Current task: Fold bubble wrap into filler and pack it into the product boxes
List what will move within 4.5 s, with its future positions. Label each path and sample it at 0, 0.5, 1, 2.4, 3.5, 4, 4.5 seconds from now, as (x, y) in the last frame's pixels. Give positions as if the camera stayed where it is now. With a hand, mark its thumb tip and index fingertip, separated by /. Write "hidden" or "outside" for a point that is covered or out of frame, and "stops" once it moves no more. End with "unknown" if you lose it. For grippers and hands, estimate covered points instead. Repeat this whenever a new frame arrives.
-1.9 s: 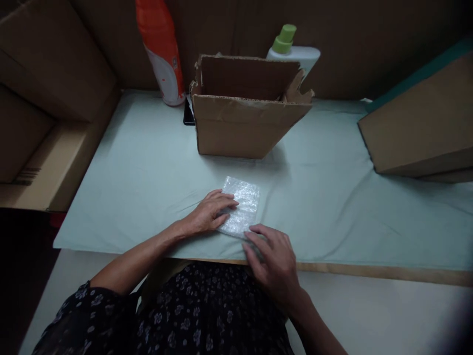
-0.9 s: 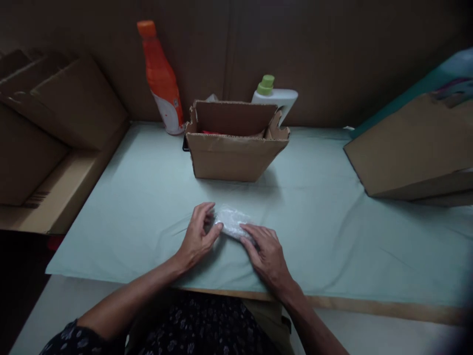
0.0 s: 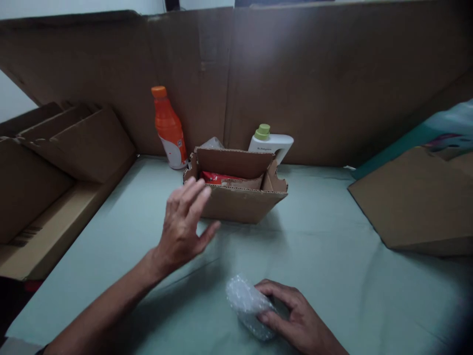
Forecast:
cardboard box with red packets: (234, 187) (234, 190) (229, 183) (198, 224) hidden (418, 209) (411, 207)
bubble wrap strip: (250, 306) (274, 178) (220, 196) (197, 238) hidden hidden hidden
left hand: (216, 224)/(215, 193) (201, 210)/(212, 207) (203, 200)/(210, 196) (172, 249)/(167, 238) unknown
right hand: (257, 307)/(251, 304) (281, 186)/(277, 177) (231, 195)/(233, 196) unknown

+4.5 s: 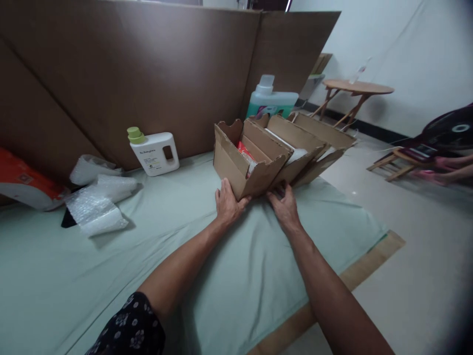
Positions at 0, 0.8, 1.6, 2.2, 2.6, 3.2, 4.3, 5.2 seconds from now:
cardboard box with red packets: (248, 161) (248, 160) (235, 160) stops
cardboard box with cracker bag: outside outside outside outside outside outside outside (74, 207)
bubble wrap strip: (117, 186) (117, 186) (117, 186) (117, 186) (117, 186) (117, 186) (117, 186) (187, 198)
left hand: (249, 197)/(229, 176) (248, 200)/(226, 181) (7, 330)/(9, 297) outside unknown
right hand: (265, 189)/(278, 176) (269, 195)/(274, 186) (108, 340)/(101, 329) (87, 342)/(74, 341) unknown

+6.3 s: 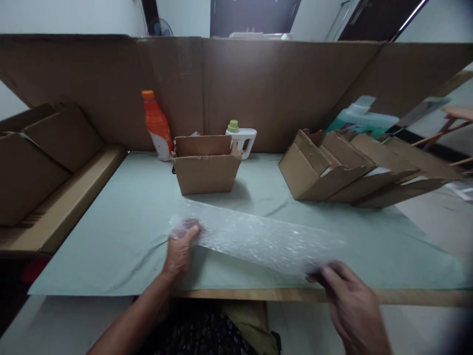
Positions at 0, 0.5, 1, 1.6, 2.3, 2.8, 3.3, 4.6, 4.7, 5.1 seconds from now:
bubble wrap strip: (259, 242) (210, 234) (210, 234) (206, 235) (215, 267) (207, 251) (207, 233) (208, 237) stops
left hand: (199, 225)/(197, 221) (163, 206)/(149, 190) (186, 182)/(181, 167) (157, 241)/(159, 224) (180, 211)/(183, 196) (178, 302)/(198, 257) (197, 254)/(194, 228) (196, 258)/(201, 245) (198, 247)/(200, 234) (190, 248)/(183, 231)
right hand: (317, 262)/(314, 267) (262, 221)/(264, 214) (231, 188)/(234, 180) (251, 241)/(248, 230) (238, 307)/(237, 269) (227, 305)/(210, 287) (223, 274)/(215, 260) (214, 254)/(208, 246) (214, 253)/(211, 241) (215, 248)/(212, 240)

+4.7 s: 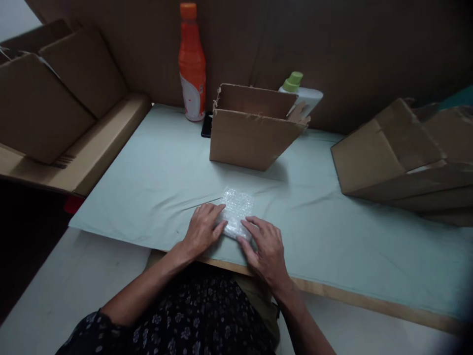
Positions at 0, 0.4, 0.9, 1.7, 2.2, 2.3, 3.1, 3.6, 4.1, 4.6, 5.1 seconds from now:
cardboard box with cracker bag: (254, 129) (254, 129) (254, 129) (262, 123) (260, 122) (261, 118) (249, 150) (283, 184) (305, 200) outside outside
bubble wrap strip: (236, 213) (238, 214) (238, 230) (334, 130) (245, 124) (231, 123) (218, 140) (245, 170) (260, 183) outside hidden
left hand: (222, 222)/(226, 209) (217, 222)/(209, 203) (235, 225)/(229, 212) (235, 143)/(244, 144) (236, 142)/(244, 143) (234, 142)/(244, 135) (216, 170)/(202, 149) (237, 207)/(226, 177) unknown
right hand: (241, 232)/(239, 220) (243, 228)/(239, 219) (245, 238)/(245, 224) (347, 134)/(348, 116) (224, 120)/(225, 125) (238, 118)/(228, 118) (269, 172)/(271, 164) (301, 209)/(306, 196) (332, 232)/(336, 219) outside outside

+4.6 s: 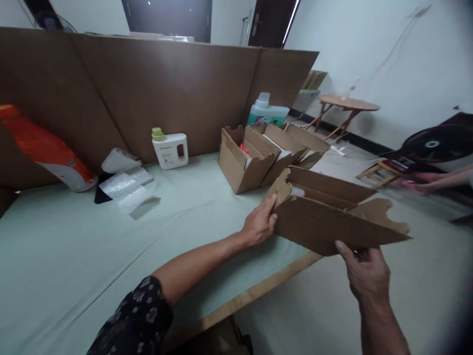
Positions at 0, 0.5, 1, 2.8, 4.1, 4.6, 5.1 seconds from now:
cardboard box with cracker bag: (333, 215) (351, 198) (290, 191) stops
cardboard box with red snack bags: outside outside outside outside (77, 262) (96, 237) (125, 195)
bubble wrap strip: (129, 193) (129, 193) (129, 193) (129, 193) (200, 211) (190, 213) (188, 213)
left hand: (275, 215)/(276, 195) (307, 199)/(297, 191) (285, 250)/(290, 237) outside (41, 315)/(34, 317) (64, 291)/(62, 283) (107, 257)/(91, 237)
right hand: (335, 239)/(350, 240) (343, 225)/(375, 217) (333, 245)/(348, 237) unknown

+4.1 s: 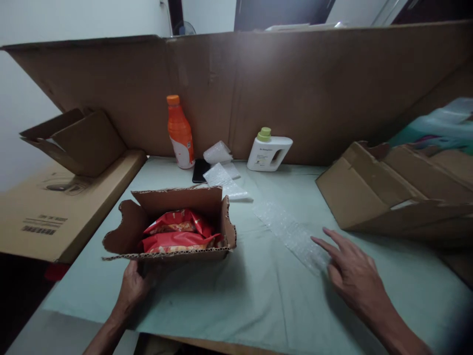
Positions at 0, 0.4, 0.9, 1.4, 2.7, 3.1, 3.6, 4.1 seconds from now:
cardboard box with red snack bags: (174, 229) (200, 221) (230, 192) (230, 192) (231, 191) (231, 192) (232, 191) (227, 191)
bubble wrap strip: (296, 237) (296, 239) (286, 234) (265, 274) (223, 293) stops
left hand: (157, 261)/(150, 258) (174, 253)/(169, 243) (199, 239)/(190, 215) (194, 266)/(193, 245) (192, 218)/(188, 205) (192, 224)/(194, 218) (192, 225)/(194, 220) (193, 229)/(195, 224)
right hand: (330, 254)/(308, 236) (234, 245)/(232, 229) (272, 235)/(272, 220) (279, 291)/(267, 279) (249, 229)/(253, 213) stops

